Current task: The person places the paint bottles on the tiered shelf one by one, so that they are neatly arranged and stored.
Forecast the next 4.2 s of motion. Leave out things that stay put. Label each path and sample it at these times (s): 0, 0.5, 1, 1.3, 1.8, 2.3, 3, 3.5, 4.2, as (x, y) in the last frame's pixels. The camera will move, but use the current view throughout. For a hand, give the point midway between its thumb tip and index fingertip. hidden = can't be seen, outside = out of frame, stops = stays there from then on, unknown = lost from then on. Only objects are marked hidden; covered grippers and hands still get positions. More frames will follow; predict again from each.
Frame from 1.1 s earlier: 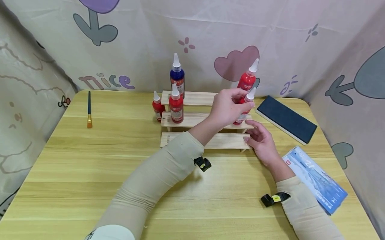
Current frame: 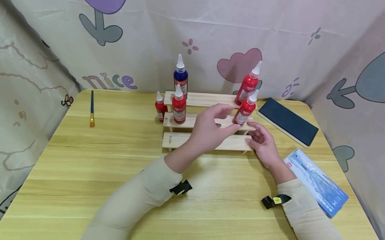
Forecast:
small red paint bottle with white cap: (161, 109) (161, 109) (161, 109) (161, 109) (161, 109) (160, 108) (160, 108) (157, 109) (151, 112)
left hand: (235, 117) (205, 128) (169, 127) (153, 119) (148, 108) (153, 100) (156, 99) (153, 99) (143, 101)

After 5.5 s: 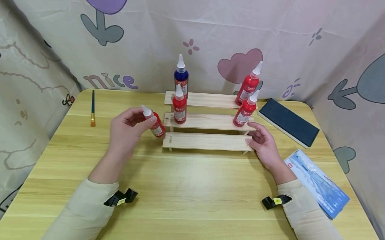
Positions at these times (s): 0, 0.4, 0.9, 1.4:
small red paint bottle with white cap: (155, 123) (163, 127) (176, 130) (180, 132)
left hand: (147, 113) (156, 116) (173, 120) (178, 122)

